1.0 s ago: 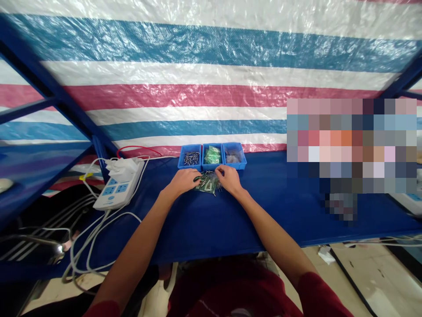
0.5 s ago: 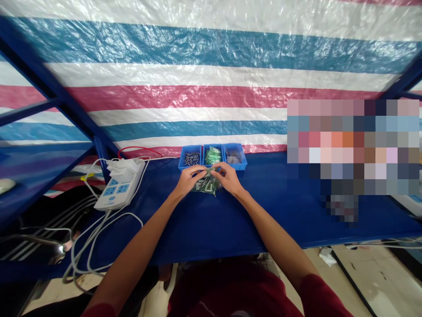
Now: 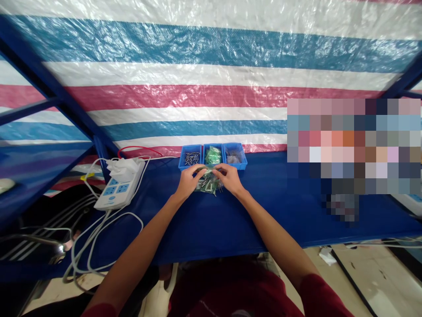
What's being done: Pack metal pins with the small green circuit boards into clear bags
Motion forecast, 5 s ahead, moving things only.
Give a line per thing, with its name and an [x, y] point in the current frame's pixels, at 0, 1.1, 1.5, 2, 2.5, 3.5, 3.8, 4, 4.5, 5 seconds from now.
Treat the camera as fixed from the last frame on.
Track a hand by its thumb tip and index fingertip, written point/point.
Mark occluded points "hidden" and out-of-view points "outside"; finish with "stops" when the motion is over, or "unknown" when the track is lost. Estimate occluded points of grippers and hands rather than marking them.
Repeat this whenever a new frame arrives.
clear bag with green circuit board: [208, 169] [208, 166] [211, 163] [211, 170] [210, 169] [210, 164] [210, 166] [210, 165] [215, 156] [215, 155]
left hand: [207, 170]/[207, 169] [207, 168]/[205, 162] [208, 170]/[205, 167] [210, 172]/[207, 171] [211, 172]/[208, 170] [206, 167]/[204, 163] [206, 167]/[206, 171] [206, 166]/[203, 173] [218, 159]/[219, 155] [211, 158]/[211, 160]
right hand: [213, 170]/[213, 171] [217, 170]/[211, 164] [216, 167]/[215, 162] [216, 167]/[216, 165] [215, 168]/[215, 167] [215, 169]/[211, 164] [216, 167]/[215, 170] [217, 165]/[214, 170] [224, 161]/[219, 166] [212, 181]/[220, 181]

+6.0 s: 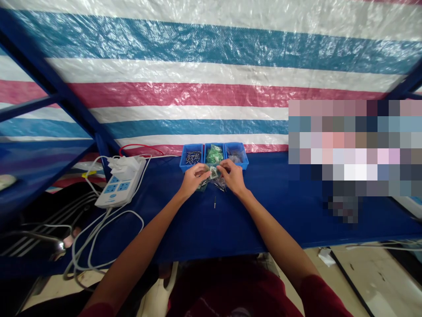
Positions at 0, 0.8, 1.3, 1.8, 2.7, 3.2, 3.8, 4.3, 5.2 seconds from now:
clear bag with green circuit board: [213, 172] [212, 170] [212, 167] [211, 169] [212, 164] [213, 167] [216, 156] [216, 154] hidden
thin metal pin: [215, 203] [215, 203] [215, 203] [215, 203] [215, 203] [215, 203] [215, 203] [214, 189] [213, 169]
left hand: [212, 173]/[209, 171] [211, 170]/[209, 174] [209, 168]/[208, 166] [209, 168]/[209, 169] [211, 169]/[206, 159] [210, 169]/[208, 166] [216, 157]/[219, 152] [209, 158]/[213, 153] [208, 171]/[209, 171]
right hand: [218, 167]/[218, 168] [216, 169]/[214, 169] [216, 169]/[215, 168] [216, 168]/[216, 168] [218, 168]/[215, 159] [217, 166]/[215, 164] [228, 158]/[223, 162] [212, 203]/[219, 200] [214, 167]/[213, 171]

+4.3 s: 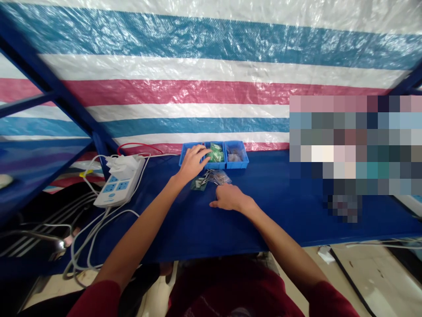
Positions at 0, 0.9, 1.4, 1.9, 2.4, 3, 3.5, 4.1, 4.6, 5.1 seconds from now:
thin metal pin: [214, 190] [212, 168] [211, 168] [209, 165] [209, 169] [212, 169] [211, 170] [209, 171] [209, 169] hidden
left hand: [209, 157]/[212, 152] [208, 170]/[209, 170] [206, 169]/[207, 172] [204, 166]/[205, 167] [204, 166]/[205, 174] [202, 166]/[200, 169] [210, 172]/[208, 170] [210, 172]/[207, 170] [205, 168]/[205, 176] [184, 156]/[187, 158]
right hand: [212, 202]/[219, 199] [214, 166]/[213, 170] [215, 166]/[214, 170] [215, 165]/[213, 167] [214, 167]/[213, 170] [219, 163]/[215, 165] [218, 164]/[215, 165] [211, 169]/[212, 174] [213, 168]/[213, 172] [215, 166]/[214, 173]

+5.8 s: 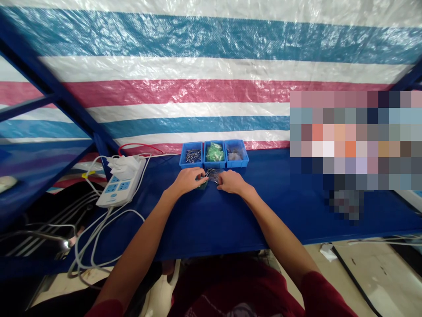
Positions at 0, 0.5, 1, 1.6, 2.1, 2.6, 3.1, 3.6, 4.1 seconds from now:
left hand: [207, 178]/[204, 178] [206, 173]/[206, 176] [205, 170]/[205, 173] [206, 170]/[207, 168] [207, 171]/[208, 170] [206, 168]/[205, 175] [204, 166]/[204, 172] [205, 166]/[205, 167] [206, 168]/[209, 165]
right hand: [219, 188]/[220, 186] [218, 181]/[219, 182] [217, 173]/[215, 175] [216, 165]/[217, 166] [214, 166]/[213, 167] [214, 166]/[217, 176] [211, 168]/[212, 173] [217, 162]/[213, 168] [218, 163]/[215, 168]

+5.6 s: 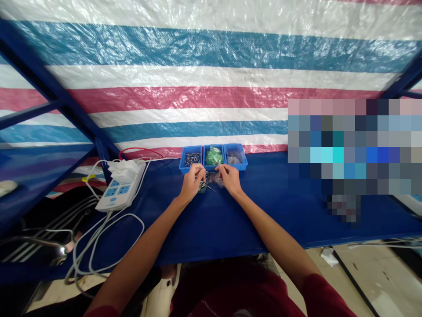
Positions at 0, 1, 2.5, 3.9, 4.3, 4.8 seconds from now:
right hand: [219, 164]/[215, 172] [205, 196]/[206, 198] [214, 178]/[214, 180] [216, 162]/[215, 168] [215, 166]/[215, 174] [211, 169]/[213, 176]

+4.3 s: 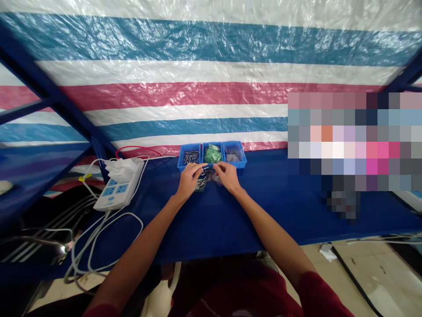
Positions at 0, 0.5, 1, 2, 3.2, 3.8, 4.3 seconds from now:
left hand: [204, 169]/[208, 166] [204, 169]/[204, 174] [205, 169]/[204, 168] [207, 172]/[207, 174] [191, 162]/[194, 159] [207, 171]/[208, 168] [206, 170]/[206, 169]
right hand: [214, 165]/[213, 172] [209, 167]/[212, 175] [210, 167]/[211, 173] [209, 167]/[210, 177] [214, 179]/[215, 173] [210, 174]/[208, 177] [210, 169]/[210, 173]

